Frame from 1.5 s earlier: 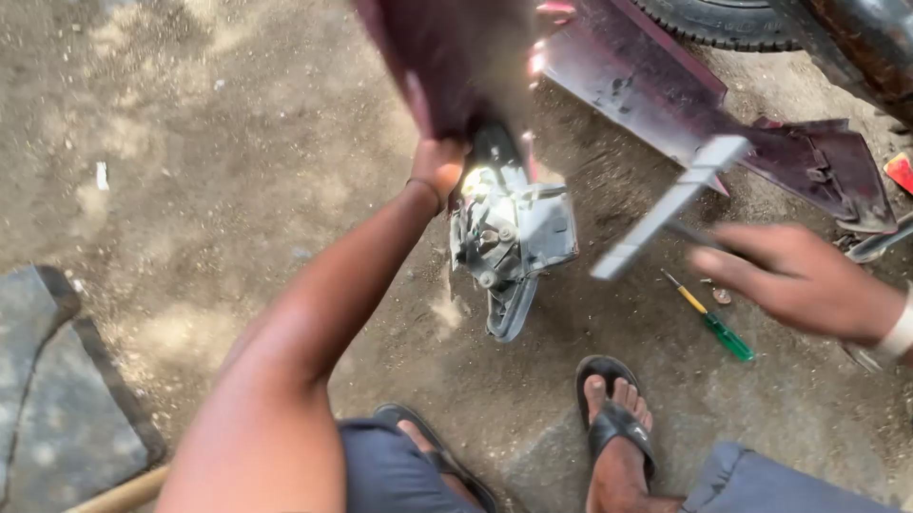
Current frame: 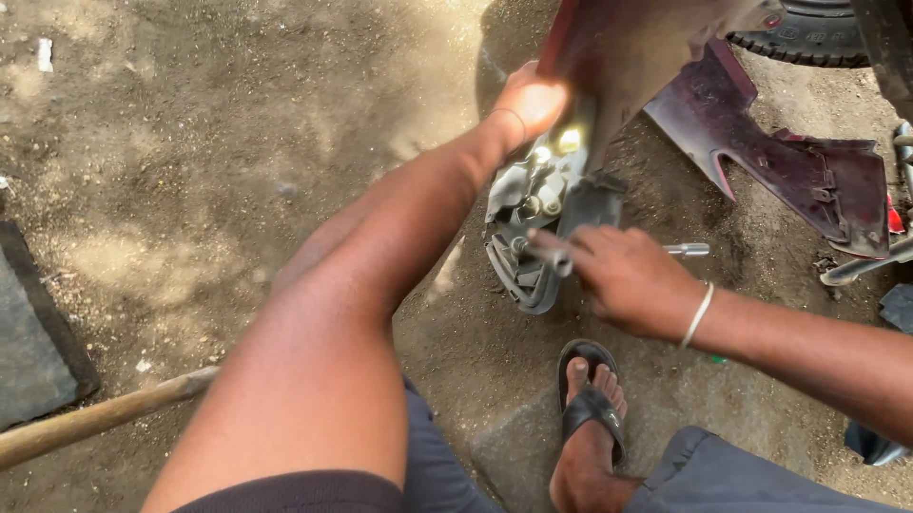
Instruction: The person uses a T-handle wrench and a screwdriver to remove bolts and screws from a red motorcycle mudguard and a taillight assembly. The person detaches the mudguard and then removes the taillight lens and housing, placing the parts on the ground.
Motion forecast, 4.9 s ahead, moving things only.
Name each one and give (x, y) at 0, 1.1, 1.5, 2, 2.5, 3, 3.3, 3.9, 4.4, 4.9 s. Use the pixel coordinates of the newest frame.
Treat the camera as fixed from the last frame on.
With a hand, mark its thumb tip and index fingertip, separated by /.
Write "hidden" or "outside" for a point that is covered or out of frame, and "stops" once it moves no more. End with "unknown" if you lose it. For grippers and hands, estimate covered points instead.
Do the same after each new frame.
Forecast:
dark red mudguard panel with taillight assembly: (599, 93) (649, 108) (650, 114) (675, 173) (675, 107) (636, 71) (645, 74) (640, 76) (630, 84) (607, 48)
steel T-handle wrench: (613, 254) (625, 229) (632, 216) (550, 190) (669, 212) (643, 198) (651, 203) (650, 196) (554, 203) (647, 138)
silver bolt with washer: (519, 245) hidden hidden hidden (551, 266) (549, 256) (553, 259) (540, 258) (527, 257) (514, 256)
silver bolt with washer: (551, 207) hidden hidden hidden (584, 228) hidden hidden hidden hidden (550, 215)
left hand: (562, 84)/(566, 86) (604, 107)/(596, 106) (614, 105)/(592, 118) (619, 171)/(626, 151) (605, 123)/(613, 115) (586, 84)/(584, 96) (590, 89)/(587, 93) (573, 99)/(572, 102) (565, 107)/(546, 118) (556, 78)/(540, 113)
right hand: (597, 277)/(524, 239) (527, 233)/(545, 239) (536, 222)/(560, 232) (522, 285)/(523, 264) (623, 227)/(615, 227) (600, 199)/(601, 202) (577, 195)/(598, 206) (567, 197)/(586, 195) (516, 219)/(536, 203) (582, 155)/(590, 156)

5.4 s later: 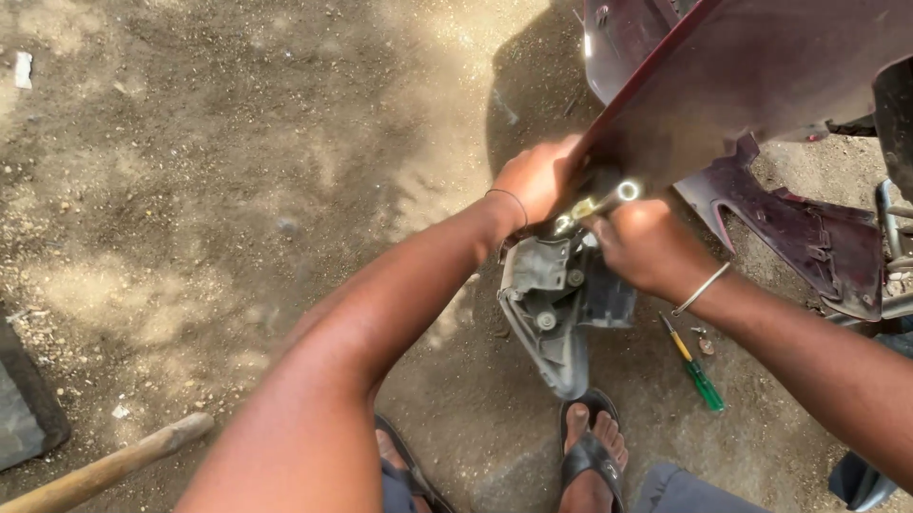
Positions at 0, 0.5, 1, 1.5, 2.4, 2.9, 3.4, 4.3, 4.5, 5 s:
dark red mudguard panel with taillight assembly: (656, 135) (671, 132) (661, 142) (647, 129) (642, 125) (659, 130) (669, 139) (697, 122) (700, 116) (675, 137)
steel T-handle wrench: (621, 214) (623, 222) (641, 231) (637, 224) (639, 205) (624, 230) (624, 269) (614, 270) (622, 226) (648, 236)
silver bolt with washer: (546, 321) (564, 319) (549, 315) (552, 323) (527, 319) (568, 312) (571, 314) (575, 309) (569, 309) (550, 321)
left hand: (599, 171)/(591, 146) (571, 175)/(580, 152) (593, 175)/(579, 170) (592, 161)/(576, 178) (582, 164)/(578, 180) (574, 177)/(576, 159) (581, 189)/(581, 146) (580, 182)/(581, 138) (568, 178)/(576, 137) (562, 179)/(582, 153)
right hand: (585, 223)/(595, 230) (589, 223)/(603, 232) (583, 222)/(588, 218) (568, 212)/(581, 215) (593, 216)/(600, 225) (581, 218)/(596, 235) (588, 208)/(594, 237) (592, 216)/(599, 239) (594, 219)/(604, 228) (630, 256)/(608, 236)

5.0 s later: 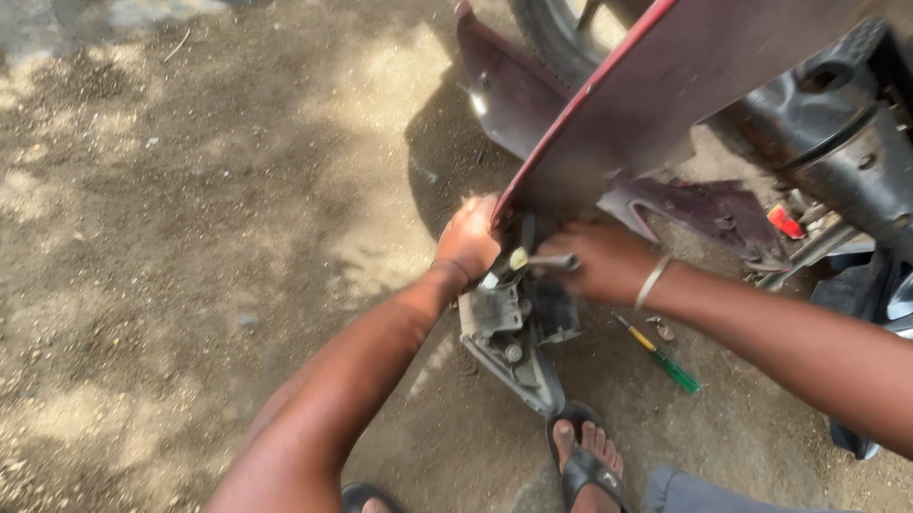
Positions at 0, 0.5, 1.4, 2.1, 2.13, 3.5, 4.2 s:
dark red mudguard panel with taillight assembly: (571, 171) (545, 178) (553, 177) (557, 188) (556, 190) (527, 197) (487, 187)
steel T-handle wrench: (571, 256) (611, 315) (565, 335) (565, 280) (564, 280) (582, 312) (635, 345)
silver bolt with washer: (512, 352) (529, 339) (531, 335) (512, 347) (510, 348) (524, 331) (514, 315)
left hand: (490, 225)/(501, 199) (483, 214)/(495, 194) (492, 217)/(495, 186) (497, 221)/(506, 205) (499, 219)/(506, 205) (490, 193)/(487, 193) (468, 174)/(468, 179)
right hand: (560, 277)/(539, 264) (560, 286)/(567, 288) (545, 293)/(553, 319) (577, 299)/(553, 290) (576, 297)/(553, 289) (567, 333)/(584, 334) (623, 359)/(624, 341)

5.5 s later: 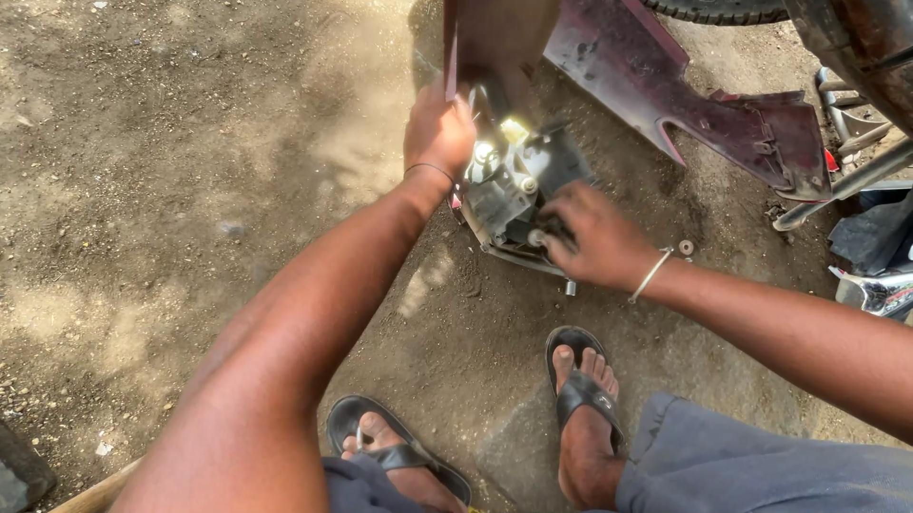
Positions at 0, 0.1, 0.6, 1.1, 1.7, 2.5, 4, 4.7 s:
dark red mudguard panel with taillight assembly: (492, 71) (495, 74) (503, 80) (498, 77) (499, 74) (489, 71) (493, 65) (391, 35)
left hand: (459, 96)/(456, 83) (461, 98)/(459, 83) (469, 100)/(473, 96) (467, 100)/(466, 81) (462, 102)/(467, 86) (462, 87)/(462, 91) (463, 89)/(462, 92) (412, 107)/(401, 135)
right hand: (549, 245)/(551, 218) (545, 245)/(554, 228) (538, 250)/(541, 231) (532, 256)/(553, 228) (534, 248)/(549, 230) (540, 251)/(533, 245) (538, 256)/(524, 235) (645, 248)/(640, 244)

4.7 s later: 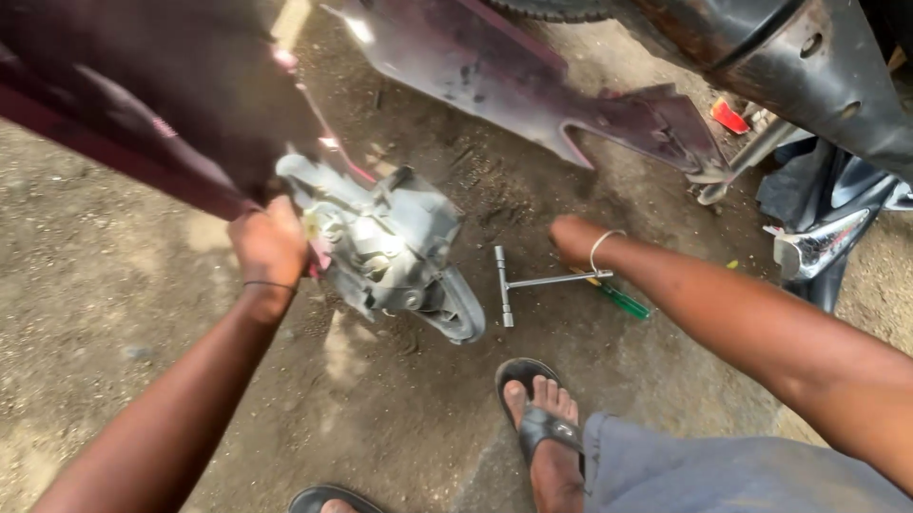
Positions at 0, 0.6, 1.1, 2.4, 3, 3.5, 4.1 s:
dark red mudguard panel with taillight assembly: (242, 135) (295, 140) (331, 148) (354, 115) (353, 127) (344, 126) (339, 96)
left hand: (286, 195)/(288, 222) (287, 176)/(297, 189) (305, 178)/(304, 166) (317, 196)/(320, 182) (327, 181)/(325, 174) (317, 174)/(319, 175) (320, 188)/(313, 175)
right hand: (569, 253)/(565, 249) (427, 315)/(408, 277) (425, 315)/(426, 282) (405, 276)/(391, 247) (421, 279)/(397, 262) (406, 279)/(388, 250) (404, 255)/(401, 233)

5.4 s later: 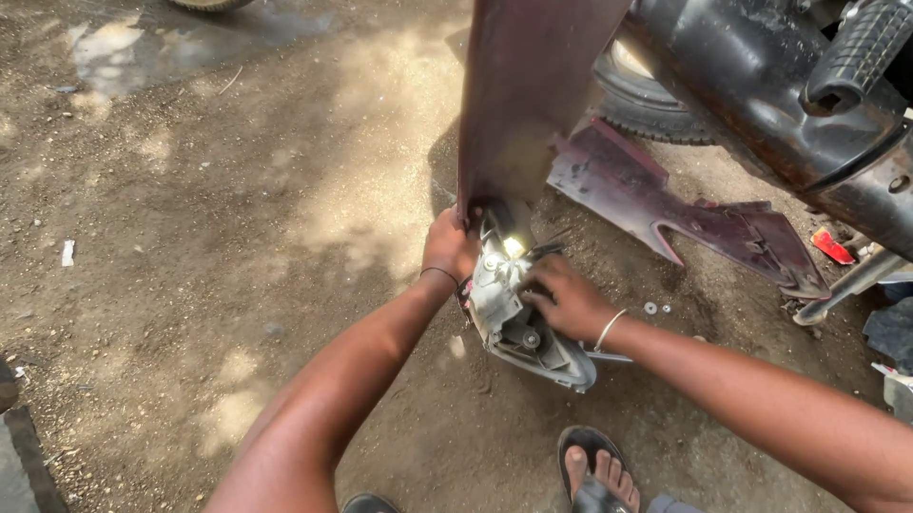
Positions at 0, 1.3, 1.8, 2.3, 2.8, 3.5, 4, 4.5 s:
dark red mudguard panel with taillight assembly: (511, 164) (450, 186) (444, 191) (497, 196) (546, 199) (540, 203) (528, 208) (524, 214)
silver bolt with washer: hidden hidden (698, 341) (677, 333) (646, 322) stops
left hand: (480, 208)/(475, 217) (450, 235)/(444, 259) (458, 234)/(457, 248) (479, 227)/(470, 244) (491, 240)/(493, 224) (498, 233)/(493, 231) (488, 236)/(484, 233) (488, 240)/(483, 235)
right hand: (527, 301)/(524, 285) (648, 270)/(647, 251) (700, 347)/(706, 328) (636, 283)/(630, 271) (512, 300)/(500, 281) (515, 292)/(508, 276) (501, 302)/(500, 277) (499, 300)/(498, 274)

